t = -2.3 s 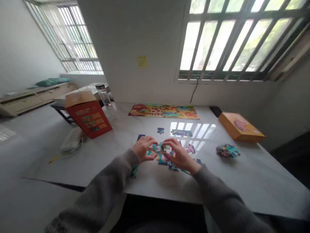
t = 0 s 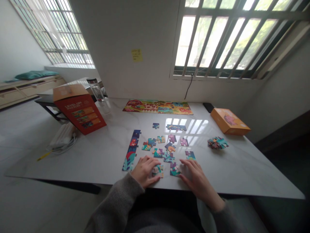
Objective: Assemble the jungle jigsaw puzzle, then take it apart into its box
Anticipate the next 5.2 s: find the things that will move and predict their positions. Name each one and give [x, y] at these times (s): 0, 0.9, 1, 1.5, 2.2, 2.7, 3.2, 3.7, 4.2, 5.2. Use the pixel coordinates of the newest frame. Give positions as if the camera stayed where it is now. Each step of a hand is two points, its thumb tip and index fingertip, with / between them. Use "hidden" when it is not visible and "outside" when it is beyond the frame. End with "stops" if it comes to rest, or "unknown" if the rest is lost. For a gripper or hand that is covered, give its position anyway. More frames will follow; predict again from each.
white and teal rabbit puzzle piece: [158, 171] hidden hidden hidden [165, 170] [165, 170] [164, 170] [168, 169] stops
purple and teal rabbit puzzle piece: [175, 170] [157, 168] [156, 170] [154, 169] [156, 169] [155, 170] [155, 169] [158, 170] stops
left hand: [158, 177]/[160, 165] [158, 175]/[161, 160] [156, 176]/[161, 161] [151, 174]/[152, 169] [155, 174]/[161, 172] [131, 159]/[136, 155] [128, 158]/[130, 155] stops
right hand: [181, 173]/[179, 161] [160, 168]/[160, 166] [160, 168]/[159, 165] [164, 175]/[159, 175] [170, 175]/[166, 175] [171, 176]/[166, 175] [165, 181]/[157, 177] [169, 159]/[164, 153] [162, 156]/[156, 148] [176, 157]/[174, 151]

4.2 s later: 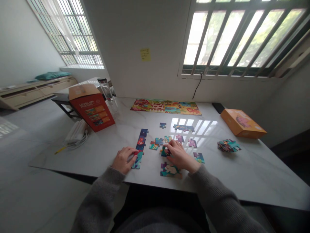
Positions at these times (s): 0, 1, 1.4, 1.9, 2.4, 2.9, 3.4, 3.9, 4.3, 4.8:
purple and teal rabbit puzzle piece: [166, 169] [166, 169] [166, 169] [166, 169] hidden hidden hidden [165, 169] [157, 166] [153, 164]
teal leaf-pattern puzzle piece: [177, 157] [177, 157] [177, 156] [152, 163] [144, 164] [143, 164] [145, 165] stops
left hand: [136, 155]/[138, 153] [136, 156]/[138, 153] [136, 155]/[138, 152] [136, 161]/[139, 160] [139, 165]/[141, 164] [138, 168]/[142, 167] [138, 171]/[143, 167] [141, 169]/[142, 169] [142, 169]/[143, 168] [144, 173]/[151, 165]
right hand: [169, 156]/[163, 148] [184, 158]/[182, 152] [181, 161]/[177, 151] [157, 159]/[153, 158] [148, 161]/[146, 160] [147, 168]/[144, 167] [152, 170]/[145, 165] [172, 176]/[167, 171] [165, 171]/[160, 167] [160, 170]/[155, 167]

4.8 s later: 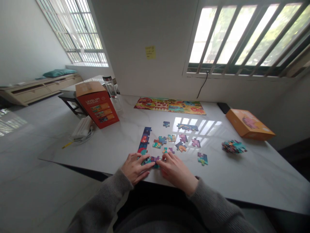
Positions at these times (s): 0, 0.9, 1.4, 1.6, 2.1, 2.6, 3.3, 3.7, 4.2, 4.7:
purple and teal rabbit puzzle piece: [157, 162] [157, 162] [161, 165] [164, 166] [172, 167] stops
left hand: [147, 170]/[154, 163] [144, 168]/[150, 164] [142, 165]/[147, 161] [135, 156]/[139, 153] [137, 158]/[141, 159] [164, 171]/[165, 166] [162, 161]/[164, 159] [167, 157]/[170, 148] [153, 148]/[155, 148] [166, 160]/[167, 155]
right hand: [164, 168]/[158, 165] [165, 168]/[161, 165] [170, 170]/[166, 166] [174, 171]/[170, 171] [185, 167]/[181, 163] [187, 172]/[181, 167] [203, 163]/[198, 157] [202, 163]/[198, 158] [201, 163]/[196, 159] [194, 162]/[188, 158]

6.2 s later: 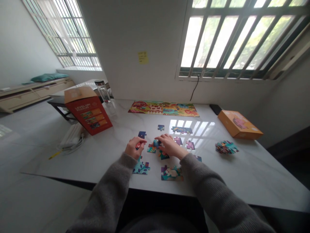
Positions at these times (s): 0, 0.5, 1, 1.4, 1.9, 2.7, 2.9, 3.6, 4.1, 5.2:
purple and teal rabbit puzzle piece: [166, 173] [166, 173] [166, 173] [166, 173] [166, 173] hidden hidden [163, 173] [166, 174] [175, 173]
orange and green puzzle piece: [152, 149] [152, 149] [152, 149] [152, 149] [152, 150] [155, 167] [152, 168] stops
dark blue and teal puzzle piece: [156, 143] [159, 141] [155, 143] [164, 139] [157, 140] stops
left hand: [144, 143]/[146, 143] [147, 146]/[148, 143] [152, 152]/[151, 140] [147, 149]/[150, 144] [149, 153]/[150, 147] [141, 161]/[147, 161] [139, 168]/[146, 169] [141, 179]/[150, 173] [146, 175]/[151, 175] [147, 173]/[153, 172]
right hand: [159, 148]/[155, 140] [161, 141]/[165, 142] [157, 147]/[160, 150] [168, 140]/[169, 143] [165, 139]/[163, 138] [157, 174]/[152, 166] [155, 174]/[152, 169] [161, 174]/[155, 168] [173, 180]/[166, 173] [166, 161]/[161, 155]

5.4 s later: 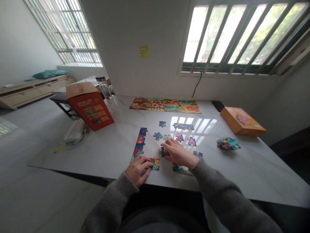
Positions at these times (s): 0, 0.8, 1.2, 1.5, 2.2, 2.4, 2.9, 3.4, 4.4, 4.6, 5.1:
teal, pink and purple puzzle piece: [165, 151] [163, 165] stops
left hand: [149, 168]/[154, 167] [155, 176]/[160, 165] [159, 179]/[161, 165] [165, 178]/[167, 167] [165, 178]/[167, 166] [165, 178]/[167, 166] [165, 177]/[167, 166] [167, 179]/[170, 166] stops
right hand: [167, 157]/[162, 149] [164, 162]/[160, 160] [176, 164]/[171, 161] [186, 172]/[180, 161] [176, 170]/[174, 162] [176, 170]/[175, 163] [174, 170]/[172, 165] [173, 170]/[171, 164] [187, 172]/[180, 168] [187, 171]/[180, 169] [186, 177]/[178, 170]

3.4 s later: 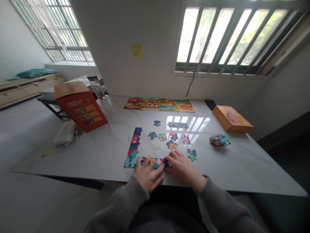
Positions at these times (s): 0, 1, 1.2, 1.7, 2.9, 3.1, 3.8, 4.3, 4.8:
green, blue and purple puzzle piece: [192, 154] [192, 154] [192, 154] [192, 154] [192, 154] [192, 154] [193, 154] [191, 149] [189, 148]
left hand: [162, 178]/[165, 164] [161, 178]/[165, 164] [161, 177]/[165, 164] [163, 179]/[166, 165] [129, 166]/[130, 155] [130, 166]/[130, 156] [131, 163]/[131, 156] [131, 158]/[132, 153] [155, 140]/[153, 133]
right hand: [168, 168]/[165, 162] [181, 169]/[174, 166] [181, 169]/[174, 167] [180, 175]/[172, 168] [178, 177]/[170, 171] [188, 172]/[181, 167] [197, 161]/[192, 154] [191, 151]/[189, 146] [189, 145]/[187, 143]

